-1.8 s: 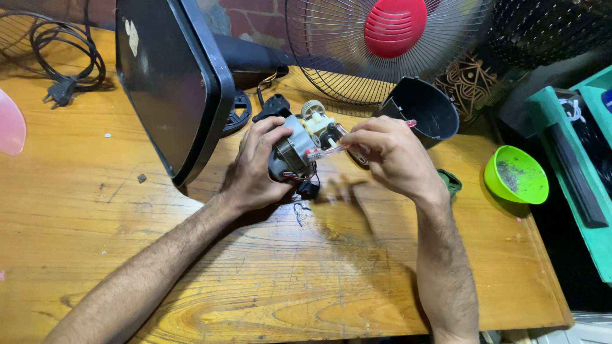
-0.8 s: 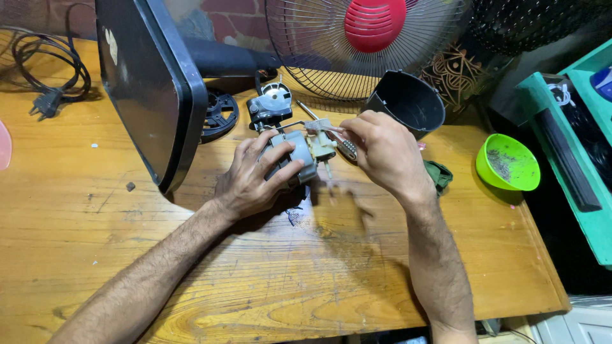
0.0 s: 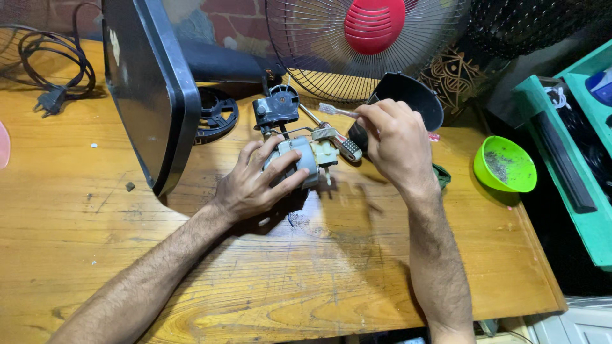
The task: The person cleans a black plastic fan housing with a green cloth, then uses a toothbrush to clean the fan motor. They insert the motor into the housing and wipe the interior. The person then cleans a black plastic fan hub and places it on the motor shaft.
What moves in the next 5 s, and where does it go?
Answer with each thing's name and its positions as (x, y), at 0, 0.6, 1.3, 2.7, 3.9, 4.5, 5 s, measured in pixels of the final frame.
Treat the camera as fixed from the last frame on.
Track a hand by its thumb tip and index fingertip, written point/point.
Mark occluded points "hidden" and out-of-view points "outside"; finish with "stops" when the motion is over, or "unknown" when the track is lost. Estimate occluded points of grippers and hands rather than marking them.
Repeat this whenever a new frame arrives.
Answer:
grey metal fan motor: (300, 161) (298, 155) (299, 142) (292, 141) (294, 146) (319, 123) (324, 109)
red and clear toothbrush: (373, 120) (378, 178) (358, 183) (364, 185) stops
left hand: (292, 183)/(307, 168) (291, 178)/(303, 158) (296, 171)/(289, 120) (293, 171)/(280, 113) (286, 186)/(289, 119) (311, 141)/(308, 100) (326, 147)/(277, 77)
right hand: (359, 122)/(358, 115) (357, 164)/(360, 160) (336, 167)/(338, 155) (333, 135)/(334, 121) (310, 178)/(311, 135) (333, 144)/(340, 117) (345, 129)/(348, 112)

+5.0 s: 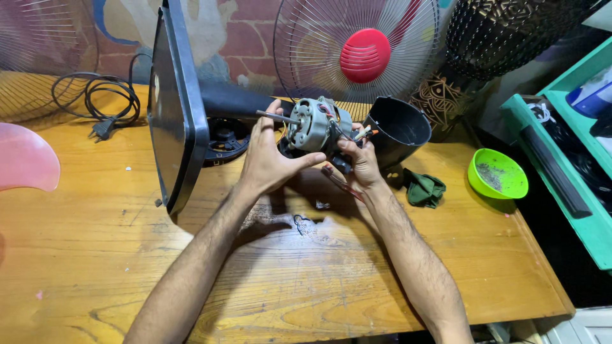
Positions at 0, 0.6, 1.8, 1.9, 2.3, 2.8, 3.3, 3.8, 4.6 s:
grey metal fan motor: (319, 125) (321, 119) (307, 114) (307, 116) (307, 114) (299, 106) (288, 100) (281, 96) (288, 102)
black plastic motor housing: (396, 132) (396, 132) (396, 132) (396, 132) (396, 130) (388, 125) (348, 137) (346, 134) (328, 154)
left hand: (322, 160)/(275, 98) (339, 146)/(295, 92) (327, 132)/(285, 89) (327, 134)/(285, 90) (326, 136)/(287, 90) (319, 126)/(278, 79) (311, 117)/(268, 75) (303, 110)/(260, 73) (312, 120)/(266, 77)
right hand: (340, 142)/(344, 127) (341, 135)/(344, 124) (387, 150)/(447, 123) (383, 150)/(453, 120) (378, 154)/(428, 116) (386, 165)/(409, 89) (353, 175)/(368, 90) (343, 170)/(372, 96) (327, 183)/(351, 113)

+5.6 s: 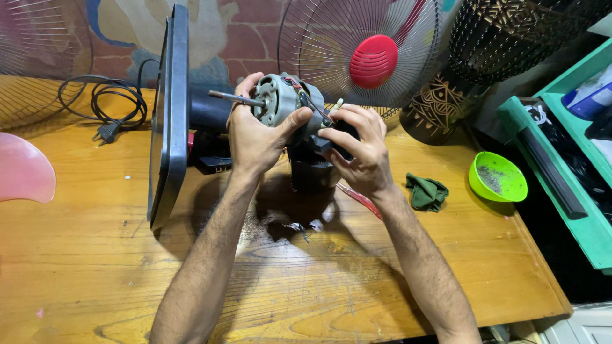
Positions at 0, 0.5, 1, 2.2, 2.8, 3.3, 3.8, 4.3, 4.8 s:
grey metal fan motor: (288, 104) (296, 111) (298, 113) (300, 114) (300, 114) (304, 119) (315, 128) (329, 137) (334, 149)
black plastic motor housing: (318, 162) (318, 162) (318, 162) (318, 162) (318, 162) (338, 155) (355, 156) (353, 162) (344, 169)
left hand: (311, 116)/(260, 76) (315, 122)/(273, 79) (315, 122)/(278, 78) (319, 125)/(276, 79) (322, 125)/(280, 79) (322, 135)/(287, 82) (337, 154)/(307, 92) (353, 169)/(324, 102) (356, 181)/(334, 116)
right hand: (324, 153)/(322, 133) (356, 89)/(353, 87) (344, 104)/(350, 63) (347, 101)/(337, 95) (327, 183)/(360, 106) (333, 184)/(362, 110) (347, 195)/(367, 113) (342, 194)/(360, 116) (333, 197)/(353, 124)

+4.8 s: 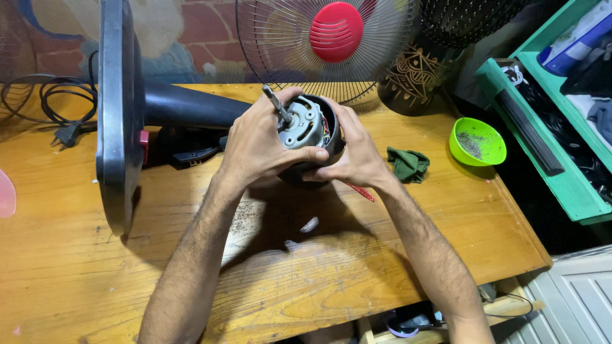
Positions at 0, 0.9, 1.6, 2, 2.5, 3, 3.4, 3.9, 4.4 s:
grey metal fan motor: (301, 125) (303, 136) (311, 133) (321, 136) (320, 139) (323, 141) (322, 140) (321, 143) (317, 145)
black plastic motor housing: (312, 145) (309, 151) (301, 154) (307, 158) stops
black fan stand with base: (131, 109) (131, 109) (131, 109) (131, 109) (115, 105) (109, 115) stops
left hand: (327, 157)/(298, 90) (321, 168)/(304, 110) (322, 133)/(298, 120) (327, 131)/(317, 121) (281, 170)/(287, 101) (287, 179)/(283, 118) (289, 169)/(281, 120) (286, 176)/(278, 118) (282, 182)/(274, 133)
right hand: (308, 176)/(321, 97) (296, 185)/(319, 115) (298, 181)/(326, 112) (315, 180)/(336, 111) (337, 117)/(327, 117) (347, 115)/(333, 124) (339, 115)/(329, 125) (331, 122)/(326, 122) (320, 127)/(324, 120)

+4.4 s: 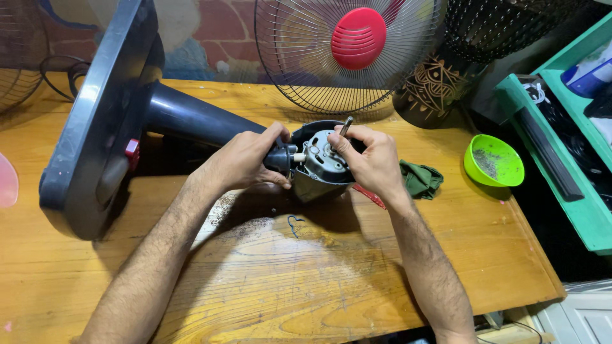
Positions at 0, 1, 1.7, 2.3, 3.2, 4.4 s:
grey metal fan motor: (326, 155) (339, 155) (339, 158) (337, 158) (333, 165) (327, 158)
red and clear toothbrush: (366, 194) (367, 194) (397, 184) (385, 163) (396, 136) (324, 155)
black plastic motor housing: (320, 166) (339, 162) (340, 162) (337, 165) (330, 172) (332, 169)
black fan stand with base: (124, 115) (146, 107) (141, 108) (139, 116) (135, 124) (145, 126)
left hand: (288, 189)/(284, 139) (334, 205)/(339, 134) (337, 202)/(341, 140) (321, 203)/(341, 122) (297, 200)/(319, 114) (258, 180)/(282, 129)
right hand: (331, 137)/(335, 130) (371, 186)/(373, 174) (397, 187)/(399, 180) (385, 169)/(384, 160) (403, 146)/(401, 134) (325, 160)/(333, 154)

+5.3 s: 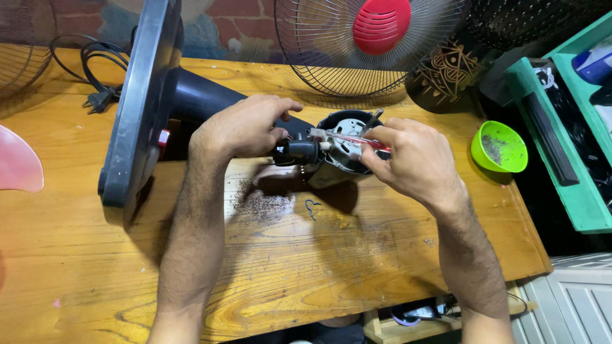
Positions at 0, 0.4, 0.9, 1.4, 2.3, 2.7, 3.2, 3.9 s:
grey metal fan motor: (348, 141) (352, 143) (354, 137) (358, 141) (359, 140) (360, 138) (357, 142) (352, 147)
red and clear toothbrush: (360, 140) (378, 139) (365, 156) (403, 148) (394, 140) (407, 135) (427, 141) (398, 180)
left hand: (285, 136)/(297, 107) (295, 137)/(305, 112) (319, 135)/(329, 117) (355, 143)/(357, 117) (364, 119)/(358, 116) (362, 119)/(358, 115) (359, 126)/(356, 113) (375, 119)/(375, 97)
right hand: (363, 146)/(369, 138) (380, 148)/(387, 143) (369, 165)/(379, 156) (409, 156)/(416, 150) (396, 146)/(397, 140) (413, 147)/(415, 141) (433, 150)/(436, 145) (397, 184)/(403, 183)

